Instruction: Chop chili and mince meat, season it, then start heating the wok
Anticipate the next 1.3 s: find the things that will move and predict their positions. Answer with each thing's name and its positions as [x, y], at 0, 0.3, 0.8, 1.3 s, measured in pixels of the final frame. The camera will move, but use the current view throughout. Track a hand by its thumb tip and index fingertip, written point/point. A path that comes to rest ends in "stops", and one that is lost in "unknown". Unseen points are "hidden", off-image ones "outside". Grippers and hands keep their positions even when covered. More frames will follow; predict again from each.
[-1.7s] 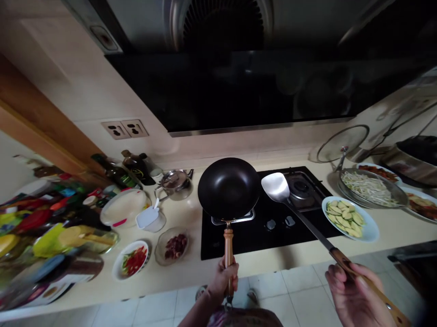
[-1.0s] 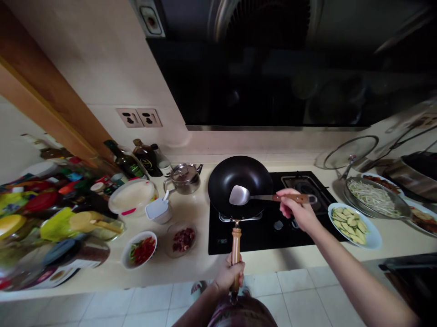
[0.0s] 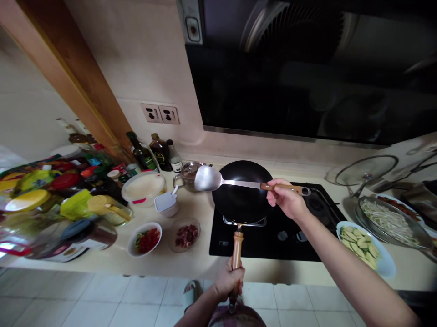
metal spatula with wooden handle: [246, 184] [264, 194] [259, 193] [258, 193]

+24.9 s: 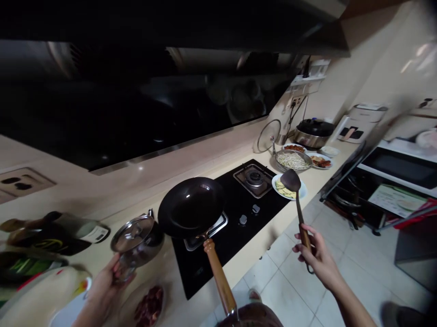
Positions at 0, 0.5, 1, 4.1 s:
metal spatula with wooden handle: [300, 214] [279, 212] [267, 210] [255, 216]
right hand: [302, 243]/[303, 226] [269, 238]/[268, 229] [251, 226]/[254, 221] [214, 283]/[214, 278]

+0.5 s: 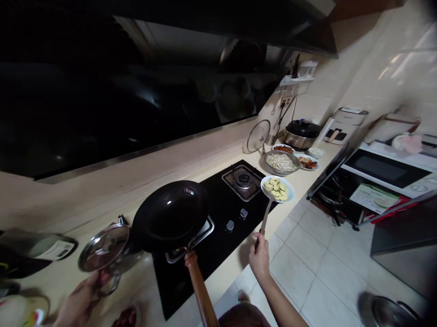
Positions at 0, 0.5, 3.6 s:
metal spatula with wooden handle: [266, 216] [254, 213] [238, 228]
black wok with wooden handle: [171, 218] [171, 218] [159, 221]
right hand: [255, 246]/[254, 236] [237, 233]/[240, 227] [188, 311]/[190, 302]

